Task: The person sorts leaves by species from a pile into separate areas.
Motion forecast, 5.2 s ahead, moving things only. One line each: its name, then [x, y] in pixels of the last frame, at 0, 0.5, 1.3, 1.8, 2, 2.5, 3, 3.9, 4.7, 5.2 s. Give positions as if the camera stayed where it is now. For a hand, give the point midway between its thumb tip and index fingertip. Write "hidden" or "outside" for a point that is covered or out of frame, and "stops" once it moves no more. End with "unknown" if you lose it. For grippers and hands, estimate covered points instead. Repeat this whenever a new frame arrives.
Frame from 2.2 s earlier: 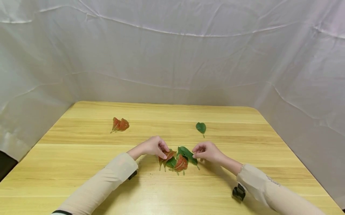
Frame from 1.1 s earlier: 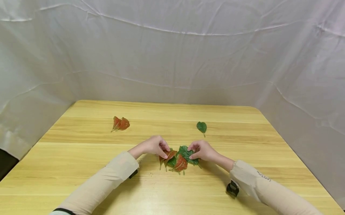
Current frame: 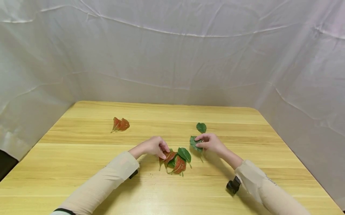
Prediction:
small green leaf: [196, 144] [205, 135] [211, 126] [211, 127] stops
right hand: [197, 143] [207, 134] [214, 126] [214, 126] [214, 127] [214, 128] [214, 128] [208, 137] [194, 149] [189, 153]

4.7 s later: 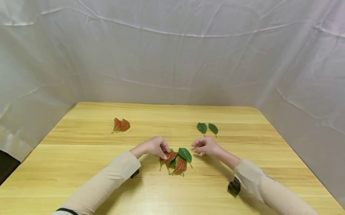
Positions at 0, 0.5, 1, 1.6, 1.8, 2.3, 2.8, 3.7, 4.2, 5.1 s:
red leaf with pale veins: [180, 165] [180, 165] [180, 165] [180, 165] [180, 165] [180, 165] [180, 165] [183, 168] [184, 157] [171, 141]
left hand: [169, 156] [169, 156] [169, 155] [170, 150] [172, 150] [177, 155] [179, 159] [185, 164] [182, 156] [170, 139]
right hand: [194, 149] [190, 153] [189, 156] stops

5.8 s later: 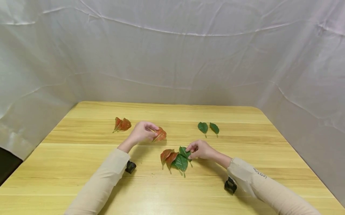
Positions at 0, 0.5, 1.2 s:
red leaf with pale veins: [160, 135] [151, 127] [139, 123]
left hand: [159, 132] [149, 125] [139, 121]

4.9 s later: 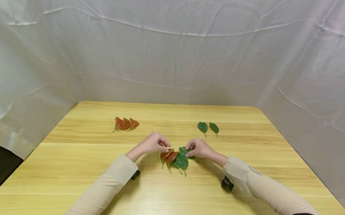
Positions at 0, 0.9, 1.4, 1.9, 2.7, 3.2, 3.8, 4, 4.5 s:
broad green leaf: [188, 153] [187, 154] [190, 147] [201, 135] [215, 127] [223, 123] [224, 126] stops
left hand: [170, 149] [171, 155] stops
right hand: [188, 153] [188, 151] [191, 144] [202, 133] [217, 127] [223, 124] [227, 127] [226, 127] [224, 129]

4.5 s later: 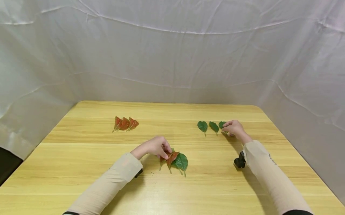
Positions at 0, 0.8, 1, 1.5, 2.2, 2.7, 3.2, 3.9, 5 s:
red leaf with greenish edge: [163, 159] [163, 159] [163, 159] [163, 159] [163, 159] [163, 159] [165, 155] [166, 154] [167, 151]
right hand: [224, 128] [220, 128] [217, 130] [211, 135] [201, 143] [194, 150] [188, 154] [185, 158] [184, 160]

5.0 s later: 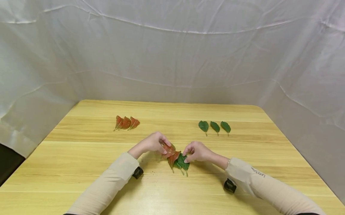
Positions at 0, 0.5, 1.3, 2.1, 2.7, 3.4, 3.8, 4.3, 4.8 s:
red leaf with greenish edge: [168, 150] [162, 146] [146, 141] [130, 140] [120, 137] [113, 136] stops
left hand: [169, 150] [163, 144] [148, 139] [133, 135] [122, 132] [115, 132] [115, 127] [126, 123] [143, 127]

